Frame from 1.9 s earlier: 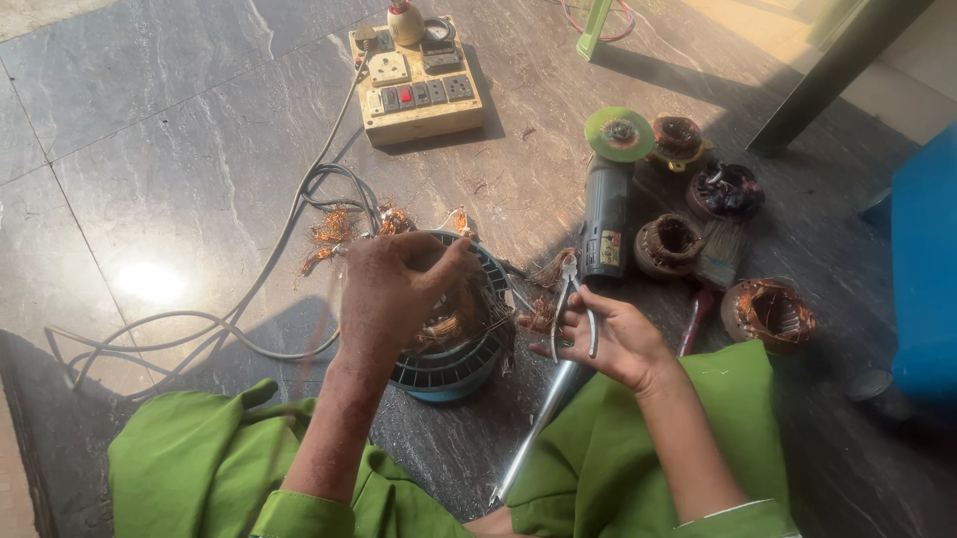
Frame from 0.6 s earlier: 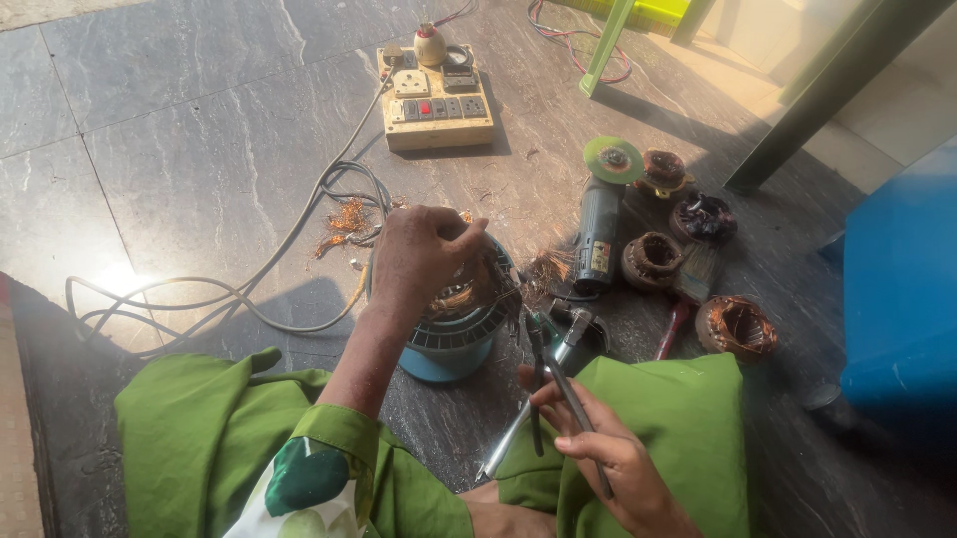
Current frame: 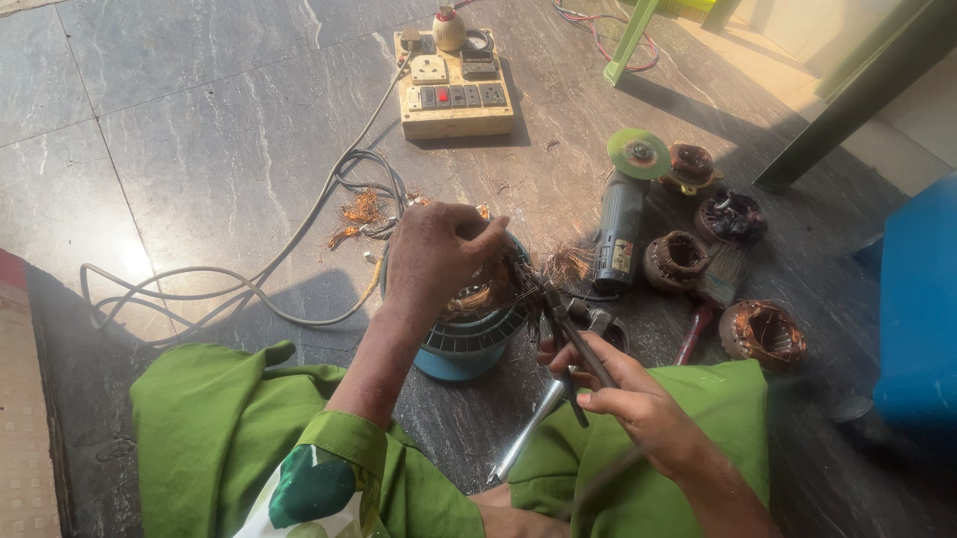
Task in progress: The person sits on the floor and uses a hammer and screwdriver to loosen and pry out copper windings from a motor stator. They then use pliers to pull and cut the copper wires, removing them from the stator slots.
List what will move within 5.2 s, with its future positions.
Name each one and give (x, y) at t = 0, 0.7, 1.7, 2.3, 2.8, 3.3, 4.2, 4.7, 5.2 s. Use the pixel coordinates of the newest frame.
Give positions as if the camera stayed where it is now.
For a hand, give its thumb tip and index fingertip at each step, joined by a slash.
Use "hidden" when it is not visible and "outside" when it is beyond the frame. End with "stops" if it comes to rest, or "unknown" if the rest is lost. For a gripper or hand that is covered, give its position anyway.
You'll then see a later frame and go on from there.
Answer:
metal cutting pliers: (562, 329) (686, 310) (572, 378) (524, 375) (533, 366) (528, 359) (541, 366) (574, 382) (532, 299)
motor stator with cut copper windings: (476, 279) (474, 279) (480, 289) (485, 298) (480, 292) (495, 281) (514, 286) (541, 298) (476, 257)
blue plastic spool with ribbed top: (459, 324) (459, 324) (459, 324) (459, 324) (459, 324) (459, 324) (496, 336) (525, 351) (470, 308)
tuft of copper wire: (529, 279) (676, 249) hidden hidden hidden hidden hidden hidden hidden
left hand: (502, 222)/(487, 235) (501, 221)/(486, 232) (498, 228)/(502, 242) (494, 262)/(488, 265) (520, 288)/(486, 268) (526, 223)/(503, 243) (523, 244)/(506, 257) (560, 256)/(543, 269) (485, 187)/(473, 219)
right hand: (589, 403)/(557, 365) (691, 392)/(694, 360) (626, 488)/(574, 413) (576, 436)/(527, 376) (568, 349)/(542, 368) (550, 362)/(535, 397) (537, 396)/(532, 428) (567, 426)/(563, 458) (531, 326)/(535, 333)

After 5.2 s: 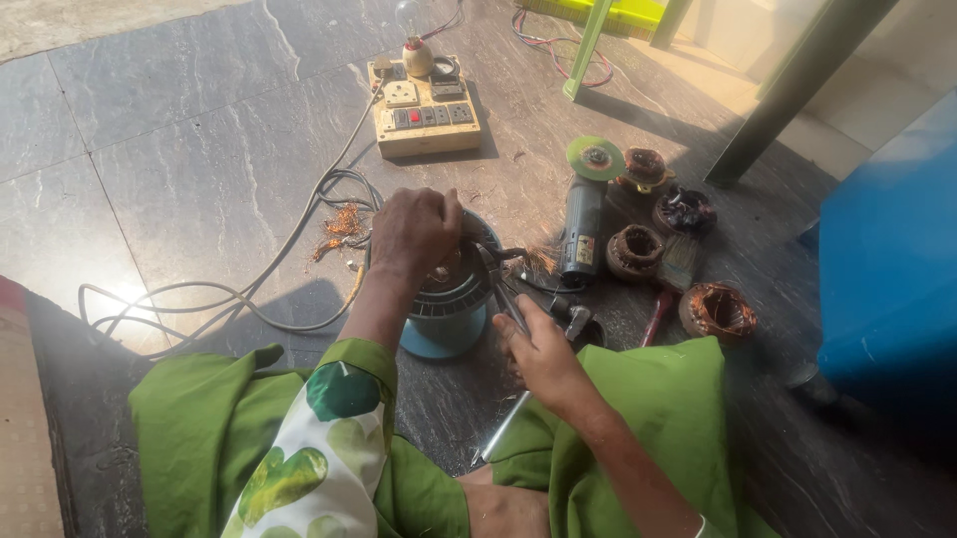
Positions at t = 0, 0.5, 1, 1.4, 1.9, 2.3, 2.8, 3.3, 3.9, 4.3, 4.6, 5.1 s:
metal cutting pliers: (501, 291) (500, 234) (475, 327) (485, 340) (484, 300) (491, 299) (496, 294) (505, 338) (619, 441) (551, 299) (547, 301) (493, 313)
blue plastic spool with ribbed top: (444, 302) (426, 301) (437, 304) (432, 305) (432, 305) (432, 305) (432, 305) (431, 300) (426, 282) stops
left hand: (453, 193)/(444, 223) (438, 193)/(434, 233) (452, 210)/(448, 244) (456, 206)/(451, 241) (459, 205)/(455, 240) (462, 204)/(459, 237) (466, 209)/(460, 244) (455, 195)/(452, 227) (437, 181)/(436, 216) (437, 188)/(438, 219) (436, 190)/(440, 223) (441, 195)/(440, 222)
right hand: (502, 315)/(507, 322) (542, 202)/(548, 212) (476, 382)/(477, 371) (487, 388)/(460, 362) (524, 308)/(473, 298) (536, 297)/(476, 295) (536, 287)/(478, 279) (540, 349)/(528, 353) (637, 470)/(610, 463) (566, 311)/(540, 302) (563, 314)/(538, 303) (535, 331)/(483, 317)

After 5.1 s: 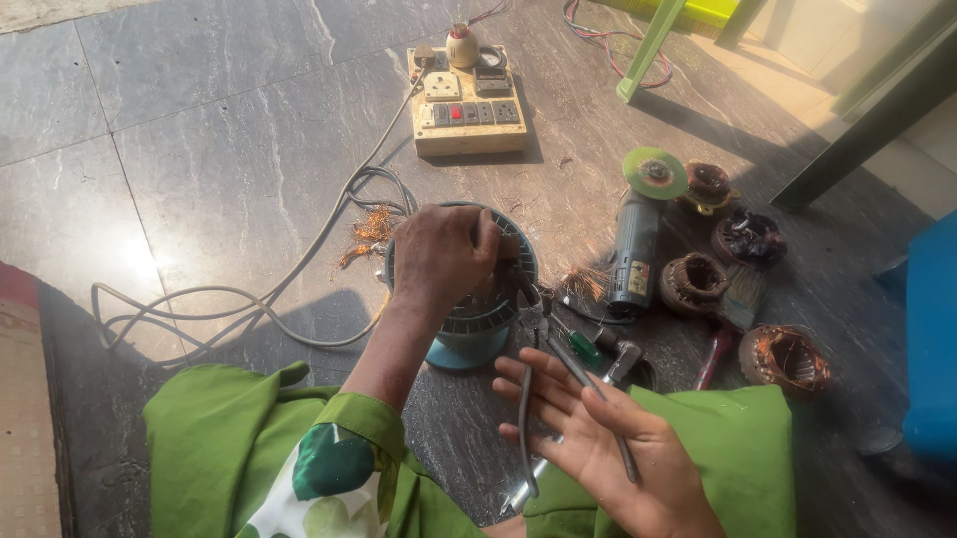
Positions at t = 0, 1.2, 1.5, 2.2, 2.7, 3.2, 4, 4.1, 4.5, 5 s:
metal cutting pliers: (541, 356) (541, 345) (528, 351) (571, 389) (525, 363) (546, 338) (549, 306) (547, 303) (534, 320) (647, 443)
motor stator with cut copper windings: (483, 272) (481, 281) (482, 280) (528, 290) (495, 279) (500, 268) (494, 263) (497, 260) (502, 267) (452, 241)
blue plastic spool with ribbed top: (468, 315) (466, 317) (469, 325) (512, 341) (486, 330) (488, 317) (480, 314) (481, 313) (491, 320) (471, 290)
left hand: (487, 210)/(482, 238) (492, 221)/(481, 249) (496, 215)/(489, 244) (541, 240)/(529, 264) (500, 219)/(485, 248) (504, 206)/(495, 232) (527, 192)/(502, 232) (519, 187)/(504, 224) (511, 195)/(499, 229) (453, 162)/(446, 197)
right hand: (591, 384)/(528, 357) (576, 364)/(529, 351) (546, 386)/(523, 381) (564, 440)/(558, 436) (561, 391)/(548, 420) (561, 376)/(529, 357) (570, 297)/(530, 297) (562, 291)/(525, 298) (564, 328)/(545, 368) (657, 475)/(669, 450)

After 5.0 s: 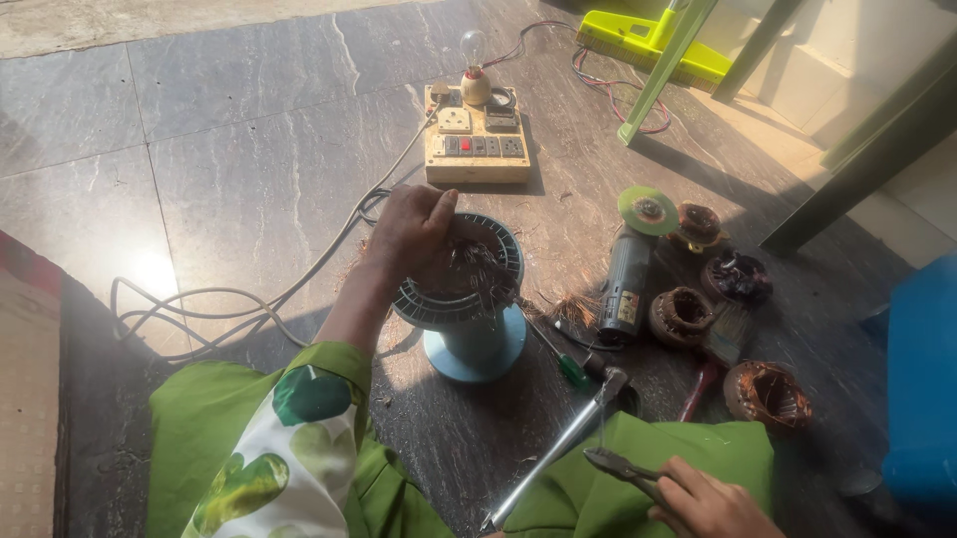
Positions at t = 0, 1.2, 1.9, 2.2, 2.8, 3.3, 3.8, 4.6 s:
metal cutting pliers: (631, 472) (580, 358) (579, 355) (583, 357) (503, 354) (507, 345) (507, 336) (533, 520)
motor stator with cut copper windings: (453, 262) (453, 288) (449, 288) (455, 286) (462, 291) (463, 292) (464, 298) (438, 232)
blue plastic spool with ribbed top: (467, 308) (445, 337) (445, 338) (445, 338) (445, 338) (445, 338) (445, 338) (448, 286)
left hand: (459, 189)/(450, 221) (443, 226)/(445, 260) (446, 228)/(444, 264) (446, 228)/(446, 261) (453, 225)/(450, 261) (461, 224)/(459, 262) (467, 229)/(461, 259) (427, 185)/(437, 197)
right hand: (640, 506)/(652, 481) (590, 361)/(565, 353) (583, 372)/(566, 370) (585, 368)/(561, 354) (523, 386)/(484, 372) (514, 351)/(479, 354) (531, 340)/(515, 370) (555, 446)/(567, 481)

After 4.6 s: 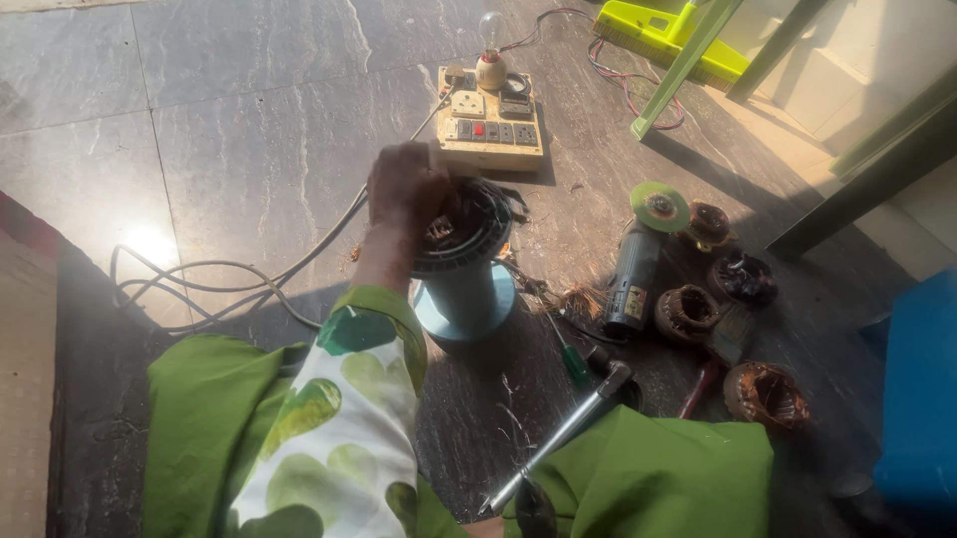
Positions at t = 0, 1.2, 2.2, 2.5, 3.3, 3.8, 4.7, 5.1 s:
metal cutting pliers: (532, 508) (590, 342) (542, 372) (548, 363) (555, 346) (537, 371) (566, 406) (448, 342)
motor stator with cut copper windings: (449, 217) (484, 284) (497, 304) (500, 303) (509, 305) (508, 305) (535, 341) (419, 280)
blue plastic spool with ribbed top: (458, 272) (479, 338) (479, 343) (479, 341) (482, 342) (493, 350) (518, 382) (409, 326)
left hand: (440, 168)/(450, 181) (496, 216)/(488, 254) (509, 238)/(496, 276) (512, 239)/(500, 271) (518, 243)/(507, 275) (528, 245)/(506, 277) (561, 276)/(536, 304) (414, 223)/(409, 250)
right hand: (558, 436)/(567, 472) (597, 345)/(583, 348) (538, 441)/(516, 383) (544, 417)/(523, 361) (581, 344)/(564, 367) (540, 388)/(531, 409) (554, 435)/(550, 458) (474, 347)/(465, 380)

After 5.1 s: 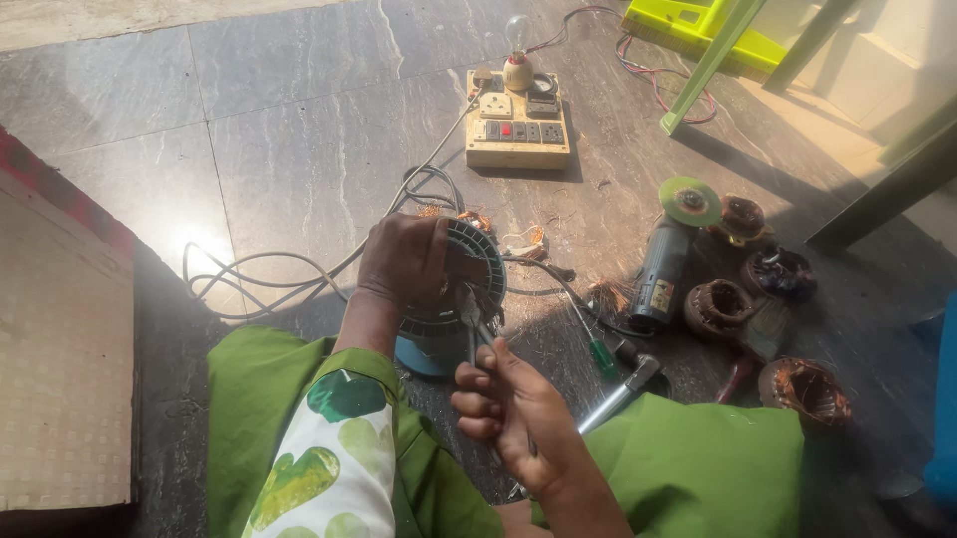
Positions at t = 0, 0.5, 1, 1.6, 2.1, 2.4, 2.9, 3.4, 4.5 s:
metal cutting pliers: (476, 332) (532, 357) (547, 355) (556, 347) (542, 363) (701, 531) (666, 406) (670, 406) (596, 399)
motor stator with cut copper windings: (449, 273) (495, 289) (501, 292) (511, 297) (510, 302) (454, 202) (440, 262) (525, 276) (523, 297)
blue plastic spool with ribbed top: (440, 317) (481, 331) (479, 331) (472, 333) (481, 345) (474, 270) (477, 284) (516, 318) (510, 334)
left hand: (444, 219)/(439, 245) (504, 225)/(490, 254) (511, 233)/(501, 271) (524, 232)/(513, 265) (529, 241)/(516, 280) (425, 157)/(437, 187) (425, 198)/(422, 225) (551, 217)/(527, 250) (546, 240)/(527, 275)
right hand: (500, 337)/(492, 368) (526, 374)/(517, 393) (555, 395)/(536, 403) (568, 364)/(559, 393) (563, 384)/(554, 419) (694, 458)/(689, 492) (692, 452)/(664, 482) (693, 448)/(661, 456) (598, 424)/(584, 400)

